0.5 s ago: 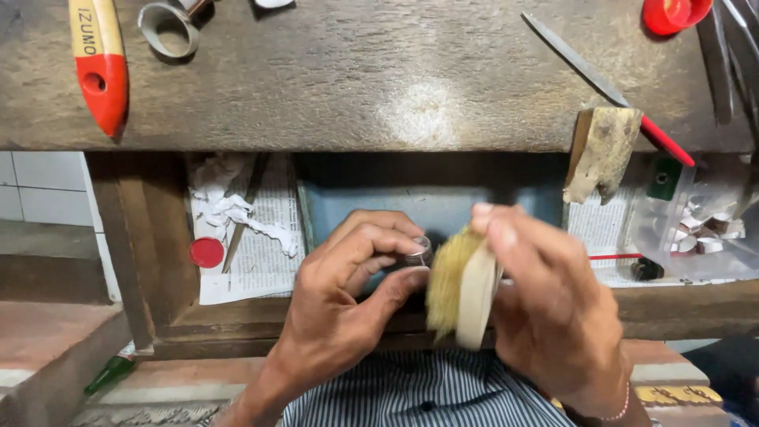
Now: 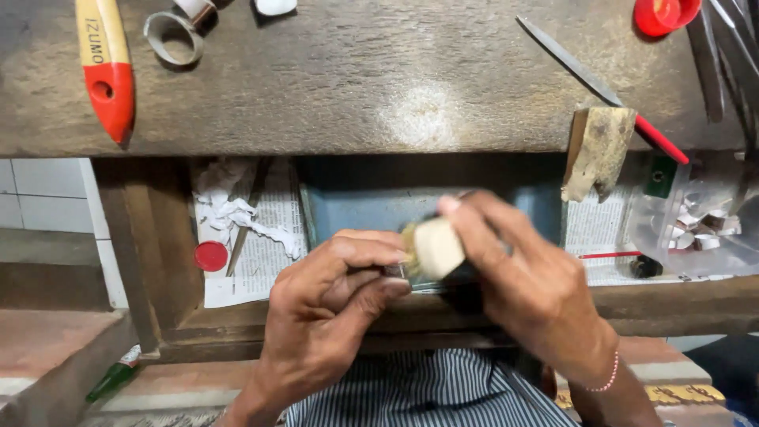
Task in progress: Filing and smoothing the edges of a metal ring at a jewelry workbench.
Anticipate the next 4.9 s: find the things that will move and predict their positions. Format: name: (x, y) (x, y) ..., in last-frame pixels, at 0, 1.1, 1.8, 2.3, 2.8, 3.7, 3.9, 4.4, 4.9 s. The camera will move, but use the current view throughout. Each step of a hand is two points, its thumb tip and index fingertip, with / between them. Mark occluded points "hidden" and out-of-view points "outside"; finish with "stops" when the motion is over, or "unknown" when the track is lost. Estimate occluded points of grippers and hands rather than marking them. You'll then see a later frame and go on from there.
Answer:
silver metal ring: (397, 269) hidden (417, 271) (417, 262) (423, 254) (434, 261) (437, 263) (414, 219) (383, 190)
wooden brass-bristle brush: (433, 249) (408, 261) (448, 215) (472, 218) (480, 257) (431, 275) (477, 242) (646, 227) (572, 232)
left hand: (402, 289)/(407, 269) (391, 267)/(389, 257) (415, 277)/(411, 275) (438, 286)/(424, 262) (421, 273)/(425, 263) (431, 302)/(430, 293) (431, 296)/(418, 271) (429, 246)/(424, 196) (407, 222)/(393, 162)
right hand: (479, 247)/(446, 212) (459, 256)/(427, 225) (492, 233)/(469, 200) (490, 241)/(510, 187) (501, 273)/(505, 221) (494, 259)/(467, 228) (505, 256)/(504, 209) (645, 248)/(690, 211) (587, 224)/(606, 194)

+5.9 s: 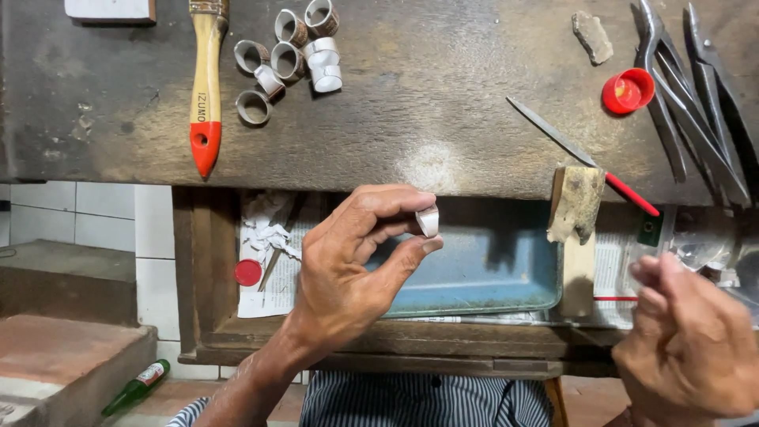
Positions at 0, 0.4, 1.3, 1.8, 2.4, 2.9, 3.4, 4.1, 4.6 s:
silver metal ring: (428, 221) (426, 221) (490, 133) (480, 165) (454, 175) (482, 166) (468, 167) (466, 161) (472, 161)
red-handled metal file: (585, 158) (585, 158) (614, 148) (709, 164) (720, 146) (692, 154) (672, 146) (667, 144) (662, 143)
left hand: (434, 243)/(428, 205) (437, 244)/(430, 203) (500, 166)/(497, 106) (504, 190)/(479, 145) (508, 204)/(465, 177) (494, 194)/(470, 162) (479, 199)/(468, 146) (481, 187)/(469, 142) (472, 188)/(470, 137)
right hand: (661, 278)/(671, 253) (655, 163)/(626, 146) (679, 155)/(644, 125) (744, 179)/(730, 152) (720, 185)/(726, 163) (717, 179)/(706, 157) (711, 178)/(701, 153) (711, 180)/(688, 152) (711, 173)/(683, 148)

